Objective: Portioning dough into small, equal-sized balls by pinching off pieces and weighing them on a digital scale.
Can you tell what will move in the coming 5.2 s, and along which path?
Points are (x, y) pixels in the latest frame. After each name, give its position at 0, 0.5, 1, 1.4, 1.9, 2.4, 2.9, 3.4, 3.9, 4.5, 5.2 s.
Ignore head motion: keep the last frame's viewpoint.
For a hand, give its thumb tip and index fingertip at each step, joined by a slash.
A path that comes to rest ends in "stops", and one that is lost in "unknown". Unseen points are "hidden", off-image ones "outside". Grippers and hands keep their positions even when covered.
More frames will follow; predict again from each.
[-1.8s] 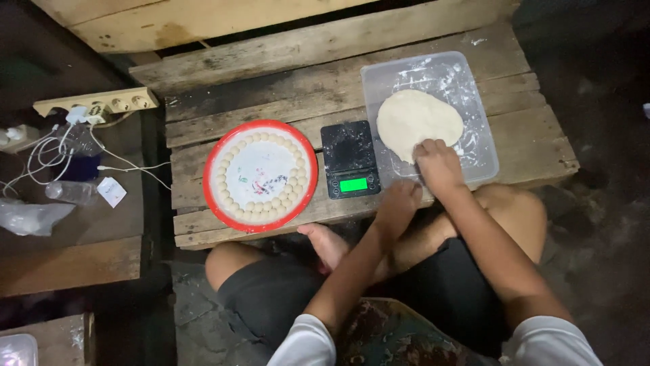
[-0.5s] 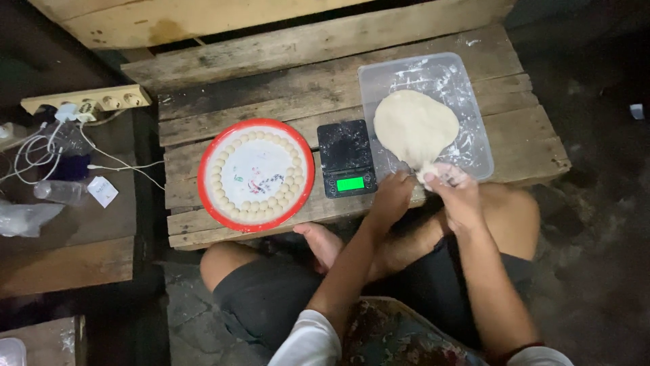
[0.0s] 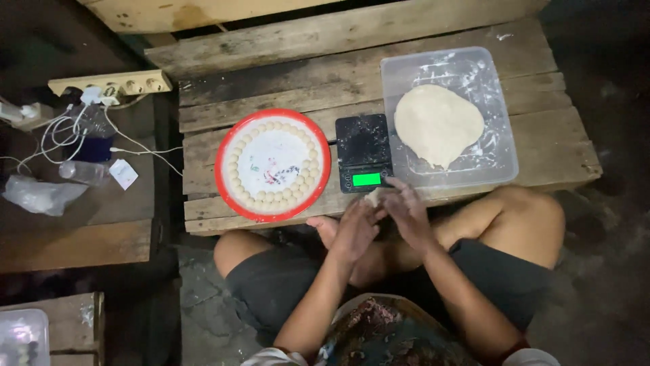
small dough piece: (374, 197) (360, 211) (349, 201) (350, 150) (366, 146) stops
left hand: (362, 201)/(368, 205) (368, 214)/(361, 213) (356, 199)/(356, 202) (362, 153)/(354, 140) (362, 184)/(361, 182) (375, 227)/(372, 231) (375, 225)/(377, 228) (368, 219)/(368, 225) stops
right hand: (389, 201)/(389, 178) (368, 211)/(372, 197) (379, 219)/(385, 230) (419, 181)/(404, 181) (413, 180)/(409, 182) (436, 153)/(434, 155) (406, 177)/(408, 179) (365, 223)/(371, 210) (366, 234)/(368, 221) (385, 163)/(381, 171) (368, 210)/(370, 198)

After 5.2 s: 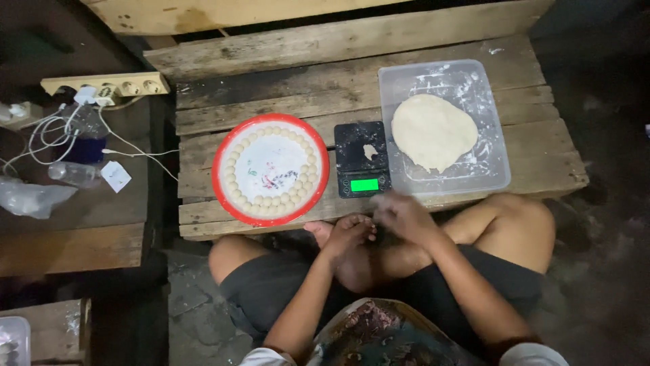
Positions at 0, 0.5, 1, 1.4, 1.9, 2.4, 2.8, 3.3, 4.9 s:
small dough piece: (370, 150) (370, 150) (370, 150) (370, 150) (369, 150) (351, 207) hidden hidden hidden
left hand: (369, 220)/(370, 224) (365, 220)/(367, 217) (357, 214)/(365, 212) (359, 216)/(364, 212) (362, 217)/(368, 223) (340, 211)/(365, 213) (348, 223)/(361, 220) (337, 233)/(368, 204) (316, 216)/(348, 192)
right hand: (372, 212)/(374, 200) (367, 221)/(370, 215) (400, 193)/(397, 191) (418, 155)/(427, 151) (371, 156)/(377, 143) (356, 210)/(346, 194) (359, 228)/(390, 195) (364, 267)/(390, 236) (377, 283)/(372, 216)

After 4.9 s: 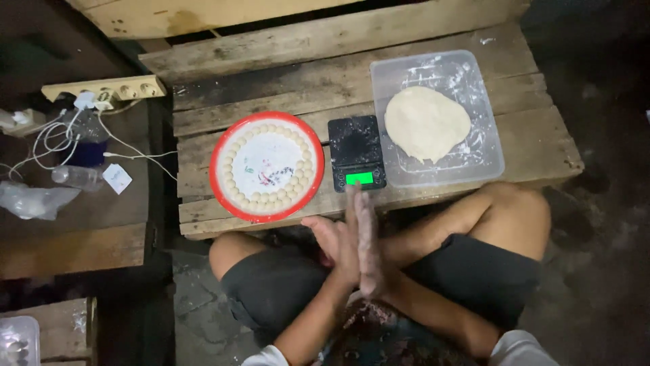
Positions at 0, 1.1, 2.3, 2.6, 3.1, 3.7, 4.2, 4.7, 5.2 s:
left hand: (312, 211)/(343, 186) (373, 219)/(382, 200) (293, 163)/(287, 162) (298, 157)/(292, 151) (293, 158)/(298, 147) (325, 177)/(309, 156) (360, 222)/(362, 219) (351, 216)/(350, 222) (372, 226)/(363, 237)
right hand: (370, 274)/(364, 208) (373, 227)/(396, 195) (415, 191)/(434, 167) (411, 190)/(426, 168) (409, 190)/(426, 168) (405, 191)/(419, 170) (398, 189)/(406, 172) (398, 189)/(401, 174) (428, 176)/(437, 160)

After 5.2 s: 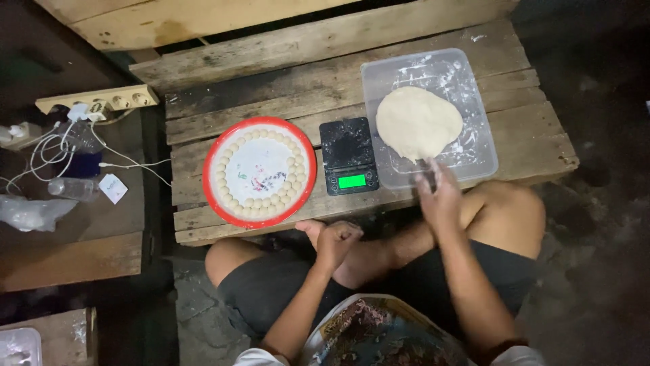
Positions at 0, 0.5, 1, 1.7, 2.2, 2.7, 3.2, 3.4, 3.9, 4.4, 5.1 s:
small dough piece: hidden hidden hidden (441, 159) (437, 162) (421, 174) (355, 210) (353, 212) (366, 175) (331, 158) (331, 158)
left hand: (364, 230)/(355, 241) (423, 224)/(421, 188) (418, 220)/(425, 183) (412, 219)/(424, 181) (411, 218)/(425, 181) (410, 225)/(420, 194) (358, 214)/(357, 215) (358, 216)/(353, 227) (352, 215)/(353, 219) (361, 220)/(358, 218) (359, 217)/(360, 221)
right hand: (416, 179)/(426, 162) (434, 156)/(434, 152) (428, 162)/(431, 154) (434, 163)/(439, 155) (432, 167)/(437, 161) (417, 176)/(425, 163) (356, 209)/(359, 205) (357, 207)/(356, 213) (362, 176)/(371, 168) (354, 146)/(358, 137) (420, 180)/(427, 182)

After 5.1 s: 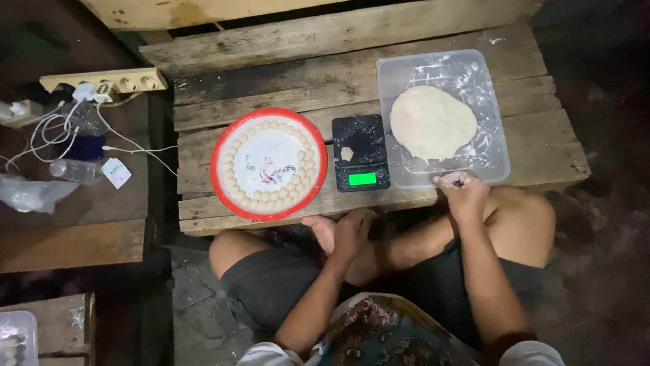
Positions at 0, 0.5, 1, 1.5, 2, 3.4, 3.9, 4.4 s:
small dough piece: (346, 154) (346, 154) (352, 156) (381, 198) (378, 210) (363, 139) stops
left hand: (372, 215)/(373, 219) (373, 217)/(370, 216) (353, 161)/(346, 152) (383, 202)/(373, 195) (381, 211)/(378, 211) (372, 223)/(372, 220) stops
right hand: (435, 181)/(442, 183) (426, 173)/(426, 172) (395, 191)/(396, 200) (385, 197)/(386, 187) (383, 204)/(382, 210) (381, 201)/(381, 202) (434, 151)/(438, 151) (401, 146)/(409, 136)

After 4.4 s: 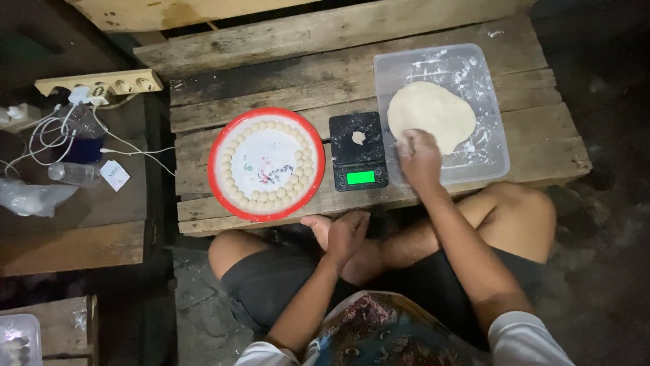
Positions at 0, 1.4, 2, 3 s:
left hand: (367, 219)/(369, 217) (345, 229)/(382, 197) (336, 231)/(343, 216) (362, 233)/(369, 205)
right hand: (397, 143)/(404, 133) (370, 251)/(381, 198) (352, 232)/(373, 206) (385, 252)/(406, 198)

